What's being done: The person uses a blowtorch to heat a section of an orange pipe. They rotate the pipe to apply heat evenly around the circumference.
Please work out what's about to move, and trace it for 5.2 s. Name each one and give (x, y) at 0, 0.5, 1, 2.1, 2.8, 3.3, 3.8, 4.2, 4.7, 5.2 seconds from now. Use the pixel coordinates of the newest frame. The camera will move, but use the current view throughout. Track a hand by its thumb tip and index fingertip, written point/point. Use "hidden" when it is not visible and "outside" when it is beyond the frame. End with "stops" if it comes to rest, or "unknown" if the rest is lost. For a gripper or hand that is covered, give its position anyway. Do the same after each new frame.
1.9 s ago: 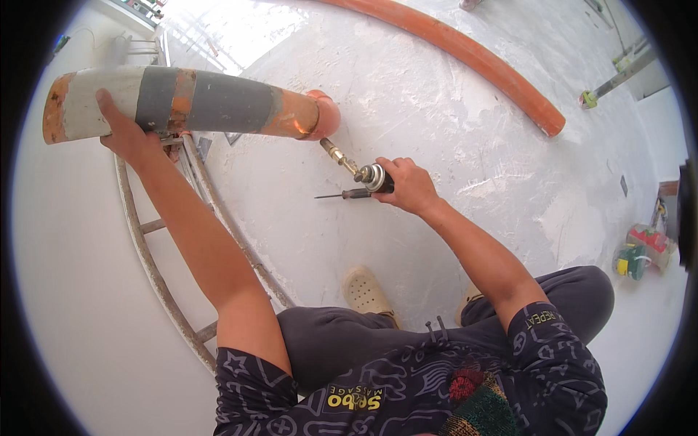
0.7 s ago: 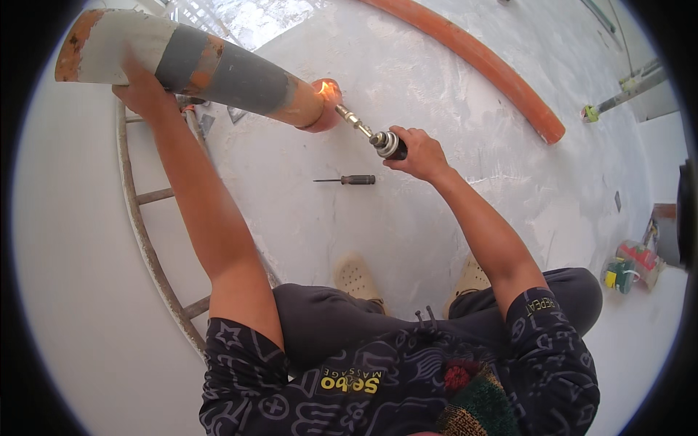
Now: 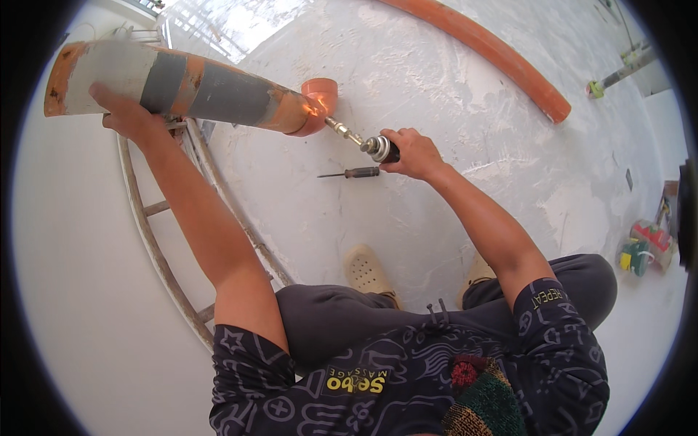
paint-covered orange pipe with elbow fitting: (203, 88) (206, 85) (203, 86) (212, 81) (217, 81) (211, 83) stops
gas canister blowtorch: (380, 148) (372, 152) (362, 165) (369, 155) (361, 144) (356, 139) (353, 135) (355, 131) (349, 140) (356, 134)
left hand: (97, 87)/(112, 101) (95, 89)/(113, 80) (107, 72)/(110, 102) (125, 55)/(115, 81) (102, 91)/(106, 80) (96, 105)/(100, 88) (96, 112)/(100, 97) (99, 111)/(105, 98) (101, 100)/(112, 105) (120, 76)/(115, 97)
right hand: (384, 167)/(383, 134) (377, 170)/(374, 139) (367, 183)/(365, 152) (371, 174)/(373, 143) (363, 162)/(364, 131) (358, 157)/(359, 127) (356, 153)/(357, 124) (356, 148)/(358, 119) (350, 158)/(351, 126) (358, 152)/(359, 123)

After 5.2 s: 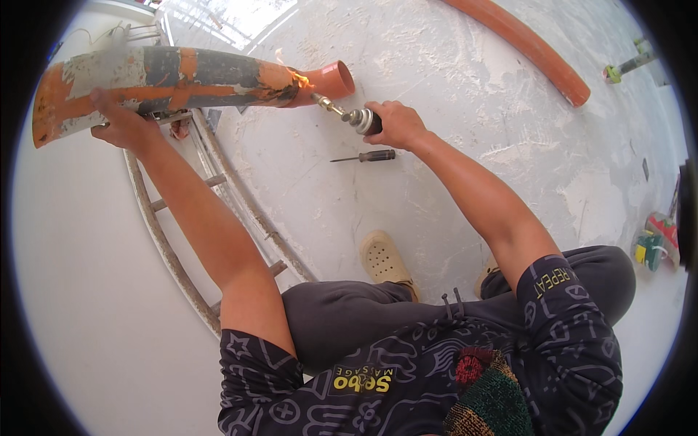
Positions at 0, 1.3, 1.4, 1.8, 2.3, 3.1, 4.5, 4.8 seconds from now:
paint-covered orange pipe with elbow fitting: (199, 77) (208, 63) (210, 62) (223, 49) (224, 47) (215, 46) (211, 43) (205, 45)
gas canister blowtorch: (365, 121) (381, 109) (383, 108) (389, 100) (395, 97) (399, 94) (416, 90) (412, 88)
left hand: (98, 91)/(101, 109) (123, 81)/(98, 89) (123, 85)/(103, 82) (125, 87)/(118, 68) (121, 100)/(119, 66) (113, 84)/(112, 69) (109, 103)/(116, 62) (103, 93)/(111, 69)
right hand: (368, 141)/(368, 108) (379, 129)/(383, 98) (382, 127)/(385, 96) (387, 121)/(393, 92) (393, 117)/(398, 88) (398, 114)/(403, 86) (416, 110)/(419, 78) (412, 107)/(415, 74)

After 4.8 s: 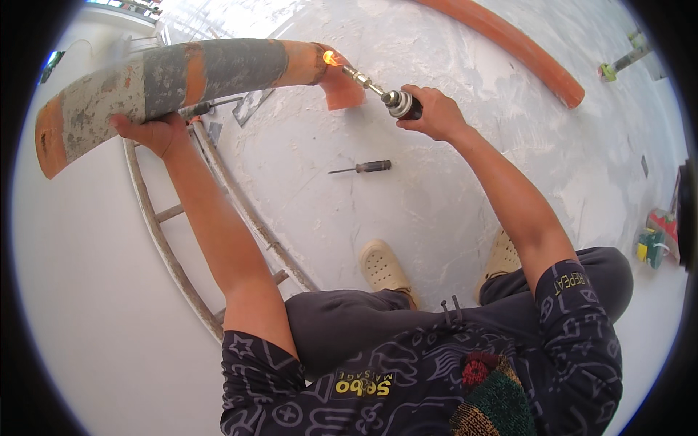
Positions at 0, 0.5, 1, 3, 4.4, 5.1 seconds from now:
paint-covered orange pipe with elbow fitting: (205, 71) (193, 91) (183, 105) (188, 115) (247, 189) (252, 195)
gas canister blowtorch: (401, 105) (390, 112) (402, 123) (372, 71) (371, 80) (371, 80)
black-handled screwdriver: (361, 168) (361, 168) (361, 168) (361, 168) (332, 188) (331, 187)
left hand: (114, 119)/(117, 91) (99, 149)/(99, 106) (93, 176)/(93, 128) (119, 110)/(102, 128) (205, 266)/(132, 260) (209, 278)/(148, 270)
right hand: (401, 124)/(404, 91) (392, 132)/(391, 100) (403, 142)/(401, 107) (365, 85)/(379, 59) (335, 188)/(331, 183) (333, 178)/(328, 183)

